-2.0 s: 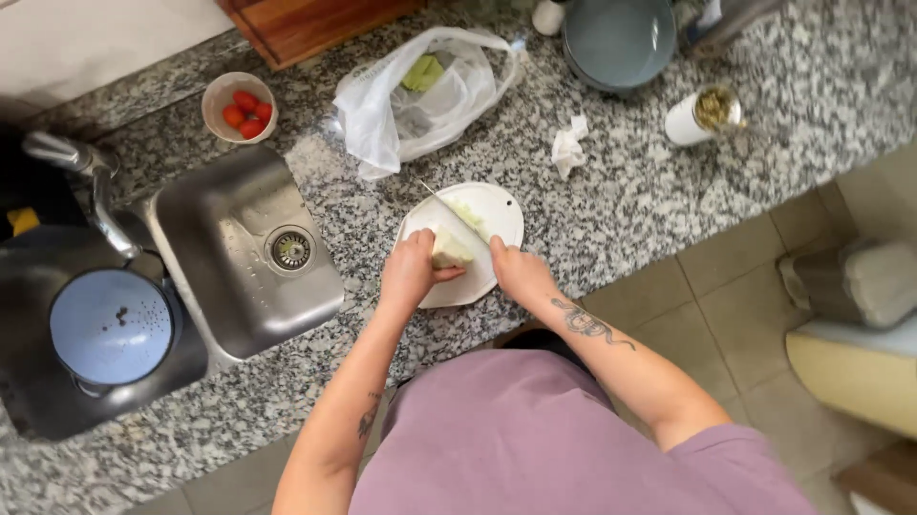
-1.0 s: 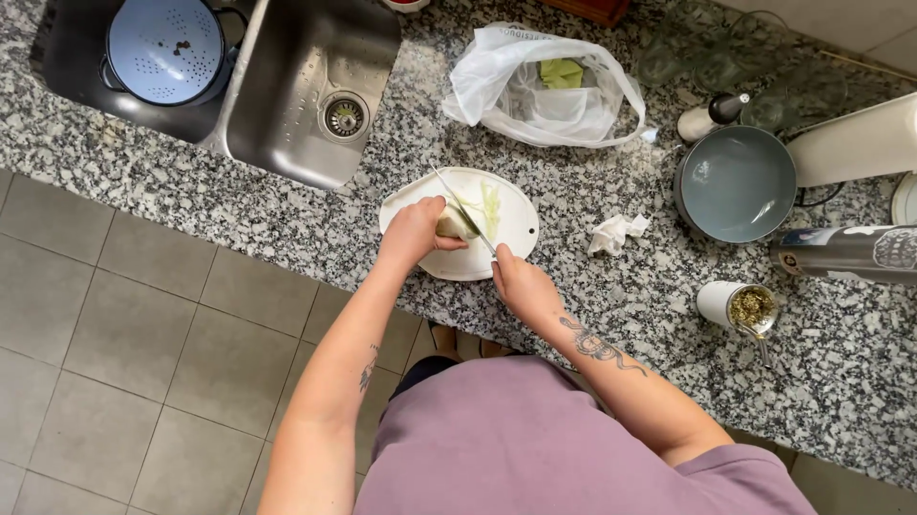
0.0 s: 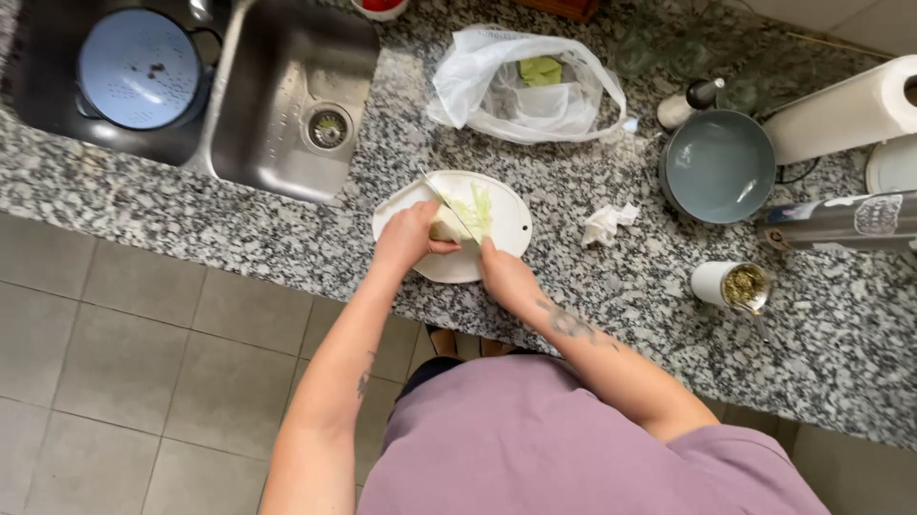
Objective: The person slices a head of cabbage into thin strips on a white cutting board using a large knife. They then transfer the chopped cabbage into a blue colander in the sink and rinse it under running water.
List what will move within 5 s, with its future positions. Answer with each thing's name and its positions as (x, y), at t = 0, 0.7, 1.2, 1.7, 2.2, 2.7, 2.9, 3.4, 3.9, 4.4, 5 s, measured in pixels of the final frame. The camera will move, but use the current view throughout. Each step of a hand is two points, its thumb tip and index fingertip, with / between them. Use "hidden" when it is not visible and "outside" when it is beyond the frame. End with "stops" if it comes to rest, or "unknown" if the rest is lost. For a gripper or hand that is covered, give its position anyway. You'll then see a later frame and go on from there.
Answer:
large black-handled knife: (463, 223) (488, 239) (475, 241) (469, 237) (462, 230) (481, 234) (483, 236) (477, 232) (466, 223) (475, 222) (478, 233)
right hand: (482, 264)/(484, 250) (505, 274)/(509, 275) (490, 285)/(498, 288) (486, 276)/(489, 275) (472, 268)/(477, 264) (495, 270)/(503, 271) (496, 278)/(506, 282) (493, 273)/(497, 276) (478, 264)/(481, 260) (487, 258)/(492, 258) (493, 277)/(500, 278)

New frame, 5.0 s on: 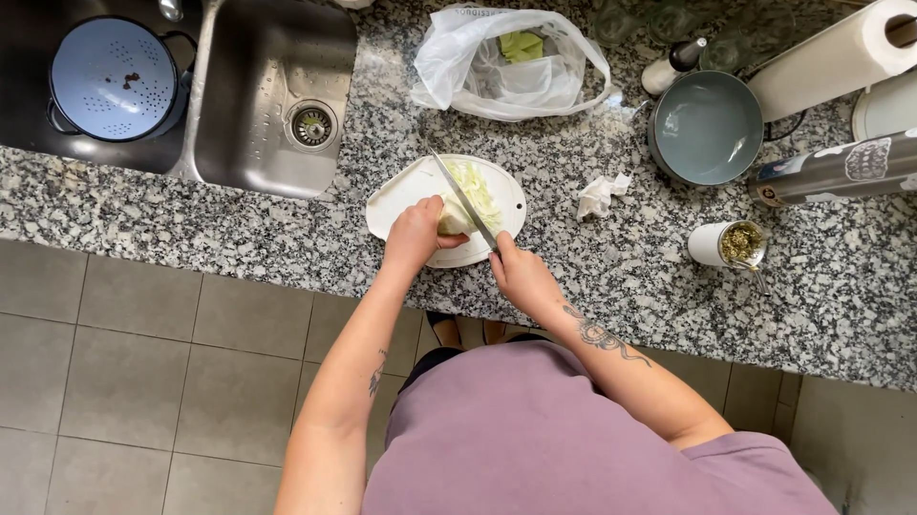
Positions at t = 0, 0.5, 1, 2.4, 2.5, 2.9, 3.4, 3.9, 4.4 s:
large black-handled knife: (474, 215) (474, 213) (480, 212) (458, 206) (469, 225) (467, 223) (479, 215) (488, 220) (563, 251)
cabbage wedge: (453, 217) (450, 216) (452, 213) (451, 216) (453, 217) (446, 225) (410, 232) (404, 239) (404, 239)
left hand: (468, 243)/(438, 216) (466, 243)/(437, 215) (468, 241)/(438, 213) (463, 250)/(437, 218) (466, 246)/(438, 217) (457, 249)/(433, 219) (412, 270)/(392, 205) (497, 289)/(516, 236) (486, 222)/(482, 182)
right hand: (493, 257)/(500, 258) (489, 248)/(495, 250) (493, 253)/(504, 255) (472, 247)/(478, 241) (483, 263)/(488, 259) (485, 262)/(488, 259) (507, 259)/(506, 237) (515, 269)/(528, 253) (577, 305)/(602, 290)

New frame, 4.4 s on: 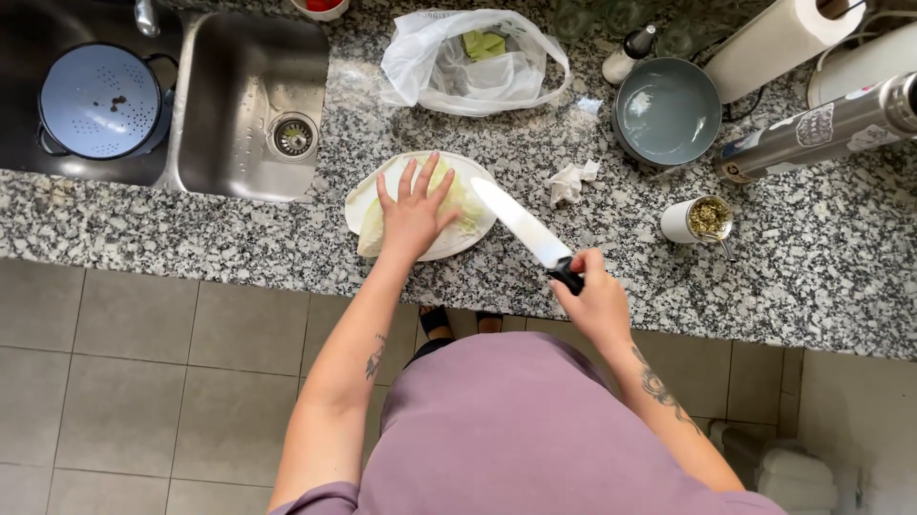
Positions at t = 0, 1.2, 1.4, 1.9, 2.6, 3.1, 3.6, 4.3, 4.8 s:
large black-handled knife: (534, 235) (474, 257) (468, 269) (467, 243) (487, 233) (475, 238) (471, 248) (470, 236) (451, 219)
cabbage wedge: (372, 229) (386, 221) (387, 219) (397, 222) (395, 231) (407, 225) (388, 218) (422, 215) (426, 210)
left hand: (461, 213)/(454, 175) (406, 233)/(367, 221) (409, 234)/(367, 221) (418, 241)/(381, 216) (393, 243)/(343, 206) (416, 261)/(396, 222) (412, 240)/(380, 216) (444, 232)/(413, 204) (443, 220)/(419, 203)
right hand: (551, 286)/(574, 270) (507, 289)/(497, 276) (492, 286)/(482, 279) (498, 276)/(491, 264) (501, 272)/(504, 259) (491, 275)/(492, 266) (494, 284)/(495, 272) (487, 272)/(495, 266) (473, 258)/(479, 255)

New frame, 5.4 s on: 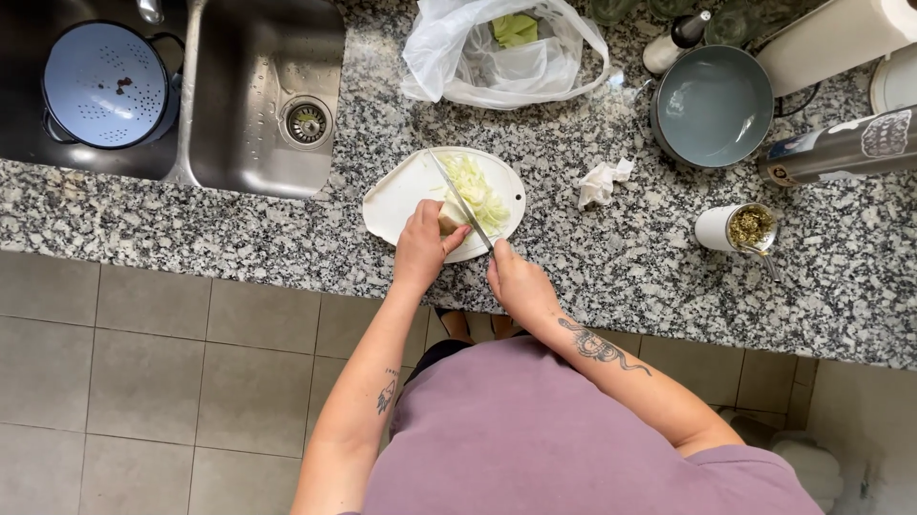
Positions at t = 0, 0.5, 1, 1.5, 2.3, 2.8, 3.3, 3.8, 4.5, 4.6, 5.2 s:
cabbage wedge: (451, 216) (451, 216) (452, 217) (452, 214) (452, 225) (452, 223) (454, 223) (453, 219) (438, 221) (427, 221) (405, 237)
left hand: (469, 227)/(443, 212) (471, 225)/(443, 215) (472, 230)/(442, 215) (471, 228)/(440, 213) (469, 238)/(442, 219) (470, 235)/(443, 218) (474, 235)/(443, 218) (473, 235)/(441, 218) (457, 226)/(432, 219) (441, 223)/(423, 222) (412, 256)/(387, 234)
right hand: (491, 264)/(497, 262) (483, 256)/(485, 252) (485, 260)/(490, 259) (474, 252)/(479, 248) (492, 263)/(499, 264) (489, 261)/(494, 261) (488, 263)/(495, 264) (479, 251)/(482, 254) (480, 259)/(483, 259) (475, 254)/(478, 255) (490, 258)/(495, 258)

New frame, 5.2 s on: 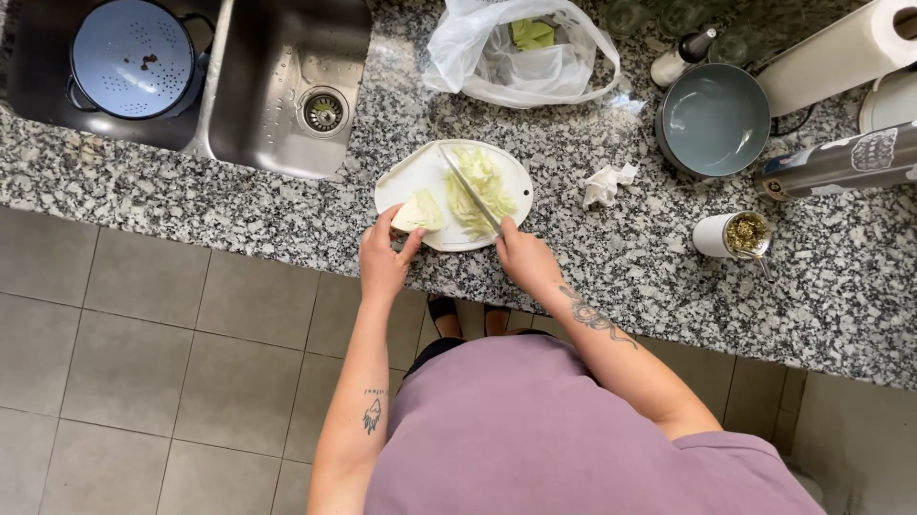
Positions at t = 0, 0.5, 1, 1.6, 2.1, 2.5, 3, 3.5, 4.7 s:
large black-handled knife: (481, 205) (490, 185) (480, 202) (510, 197) (513, 214) (487, 236) (475, 224) (463, 213) (452, 203)
cabbage wedge: (417, 213) (416, 216) (419, 219) (423, 226) (423, 223) (420, 216) (444, 212) stops
left hand: (424, 231)/(400, 210) (411, 233)/(394, 209) (424, 230)/(401, 210) (430, 244)/(417, 218) (423, 235)/(411, 212) (437, 236)/(412, 200) (459, 234)/(431, 198) (448, 231)/(431, 199) (446, 231)/(432, 203)
right hand: (497, 241)/(502, 242) (503, 221)/(507, 222) (490, 234)/(496, 234) (493, 226)/(500, 221) (519, 239)/(516, 237) (508, 262)/(507, 261) (493, 263)/(497, 256) (482, 256)/(488, 249) (472, 246)/(478, 248)

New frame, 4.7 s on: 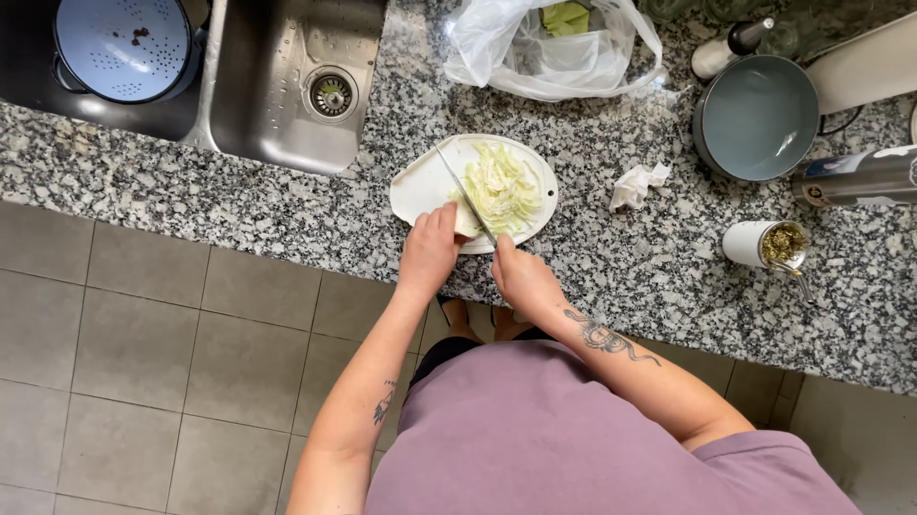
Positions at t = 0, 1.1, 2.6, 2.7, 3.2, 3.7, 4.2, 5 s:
large black-handled knife: (476, 210) (479, 225) (506, 216) (511, 217) (514, 241) (516, 235) (491, 245) (487, 265)
cabbage wedge: (466, 219) (468, 217) (447, 122) stops
small cabbage leaf piece: hidden hidden (413, 189) (409, 186) (405, 187) (409, 191) (402, 190) (436, 204)
left hand: (467, 236)/(452, 206) (466, 236)/(450, 211) (407, 175)/(392, 151) (417, 199)/(401, 175) (415, 207)/(409, 196) (409, 204)/(391, 184) (409, 202)/(407, 190) (447, 214)/(436, 198)
right hand: (496, 257)/(502, 259) (498, 267)/(501, 259) (519, 254)/(523, 259) (523, 259)/(528, 261) (536, 275)/(539, 278) (537, 276)/(542, 280) (488, 290)/(497, 289) (485, 316)/(494, 311)

